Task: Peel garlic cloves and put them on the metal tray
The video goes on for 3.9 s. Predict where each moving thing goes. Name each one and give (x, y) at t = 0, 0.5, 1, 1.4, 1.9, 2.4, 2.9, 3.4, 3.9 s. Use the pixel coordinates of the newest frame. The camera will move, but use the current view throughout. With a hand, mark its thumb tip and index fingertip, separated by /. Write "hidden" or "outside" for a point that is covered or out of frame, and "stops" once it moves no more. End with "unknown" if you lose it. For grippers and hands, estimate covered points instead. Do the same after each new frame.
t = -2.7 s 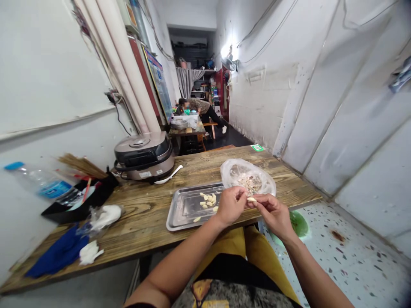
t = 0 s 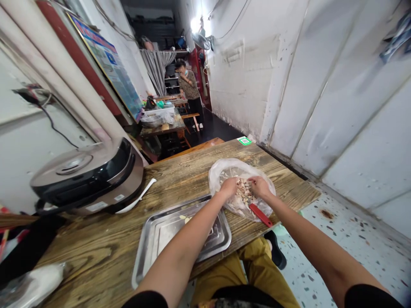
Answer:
garlic clove: hidden hidden hidden (242, 182) (244, 187) (244, 189) (251, 182) (249, 186) (245, 186)
left hand: (237, 185)/(241, 183) (234, 183)/(238, 180) (233, 185)/(238, 184) (239, 185)/(241, 184) (242, 189)/(243, 187) (243, 191)/(244, 192) (240, 189)/(242, 188) (249, 189)/(251, 185) (244, 189)/(248, 186)
right hand: (252, 182)/(248, 181) (246, 185)/(245, 184) (243, 184)/(243, 183) (243, 186)/(239, 183) (247, 191)/(244, 186) (248, 195)/(243, 190) (252, 186)/(249, 184) (251, 189)/(248, 186) (247, 192)/(244, 186)

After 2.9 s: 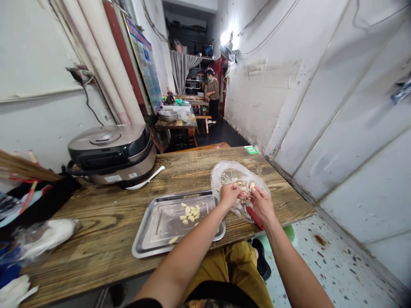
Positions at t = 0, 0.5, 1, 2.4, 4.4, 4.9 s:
garlic clove: (252, 186) (249, 189) (246, 188) (244, 191) (247, 181) (247, 185)
left hand: (240, 190)/(243, 190) (249, 191)/(251, 189) (245, 190)/(249, 189) (243, 189)/(246, 190) (247, 180)/(247, 183) (244, 186)/(246, 190)
right hand: (253, 189)/(250, 187) (251, 192)/(248, 189) (247, 193)/(245, 189) (245, 189)/(247, 193) (249, 182)/(250, 185) (248, 183)/(247, 186)

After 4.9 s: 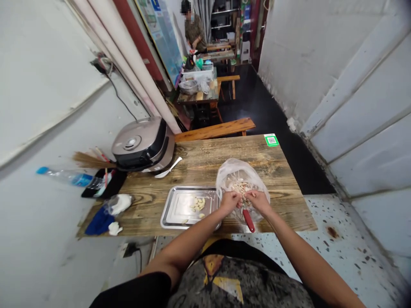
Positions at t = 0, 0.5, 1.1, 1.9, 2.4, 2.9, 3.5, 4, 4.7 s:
left hand: (241, 196)/(242, 200) (242, 191)/(242, 194) (250, 195)/(251, 193) (220, 199)/(220, 204) (251, 192)/(250, 195) (247, 183)/(247, 185) (248, 184)/(248, 186) (253, 186)/(251, 183) (252, 184)/(251, 183)
right hand: (245, 194)/(245, 196) (249, 191)/(250, 193) (250, 194)/(253, 196) (245, 196)/(242, 196) (250, 196)/(245, 189) (251, 188)/(249, 188) (250, 187)/(247, 182) (251, 190)/(248, 186) (257, 187)/(251, 182)

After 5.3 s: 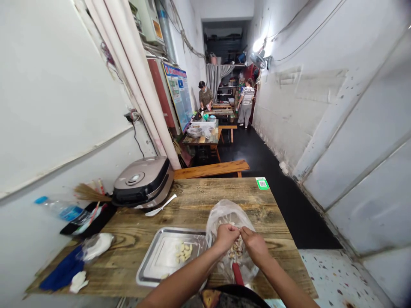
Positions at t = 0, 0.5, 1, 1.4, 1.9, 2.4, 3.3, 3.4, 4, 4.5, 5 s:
right hand: (244, 236)/(239, 233) (242, 227)/(239, 225) (244, 230)/(241, 228) (243, 231)/(240, 231) (242, 232)/(239, 230) (241, 228)/(237, 229) (247, 229)/(245, 227) (245, 233)/(242, 230) (244, 237)/(237, 230) (244, 230)/(241, 225) (245, 232)/(244, 228)

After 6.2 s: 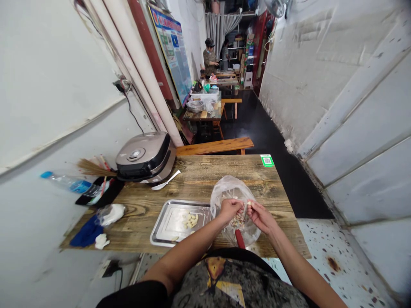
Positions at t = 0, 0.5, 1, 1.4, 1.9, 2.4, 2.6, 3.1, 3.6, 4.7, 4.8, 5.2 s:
left hand: (244, 203)/(245, 205) (239, 204)/(240, 206) (244, 206)/(247, 204) (248, 209)/(248, 212) (243, 205)/(244, 211) (248, 208)/(242, 211) (250, 209)/(243, 211) (249, 206)/(248, 204) (244, 191)/(244, 200) (251, 205)/(250, 203) stops
right hand: (251, 203)/(248, 201) (253, 202)/(250, 206) (249, 210)/(251, 214) (251, 206)/(254, 213) (245, 202)/(245, 212) (248, 208)/(247, 214) (248, 209)/(246, 214) (250, 208)/(248, 206) (248, 208)/(245, 206) (254, 208)/(249, 206) stops

